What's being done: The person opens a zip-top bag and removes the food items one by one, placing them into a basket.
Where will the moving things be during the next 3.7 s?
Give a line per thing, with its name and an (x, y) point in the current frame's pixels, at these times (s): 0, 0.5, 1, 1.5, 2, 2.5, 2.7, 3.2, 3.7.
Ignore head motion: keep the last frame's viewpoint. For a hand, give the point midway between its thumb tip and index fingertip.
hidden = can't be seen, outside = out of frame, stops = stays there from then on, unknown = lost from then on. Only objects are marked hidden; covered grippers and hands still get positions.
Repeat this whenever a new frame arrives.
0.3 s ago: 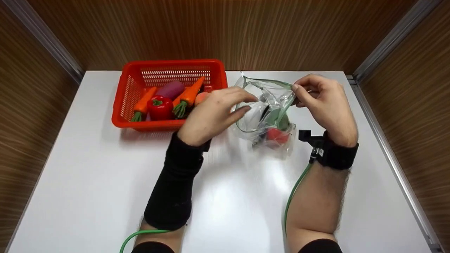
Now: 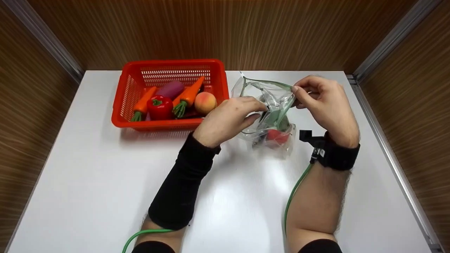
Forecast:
dark purple eggplant: (264, 120) (264, 120) (264, 120) (267, 131) (263, 127) (263, 123) (263, 121) (263, 119) hidden
clear zip-top bag: (267, 114) (267, 116) (268, 124) (271, 126) (270, 125) (270, 124) (270, 124) (272, 120) hidden
left hand: (267, 112) (263, 122) (263, 134) (265, 137) (259, 133) (260, 121) stops
right hand: (294, 89) (292, 93) (289, 101) (286, 106) (286, 106) (287, 102) (288, 101) (293, 93) unknown

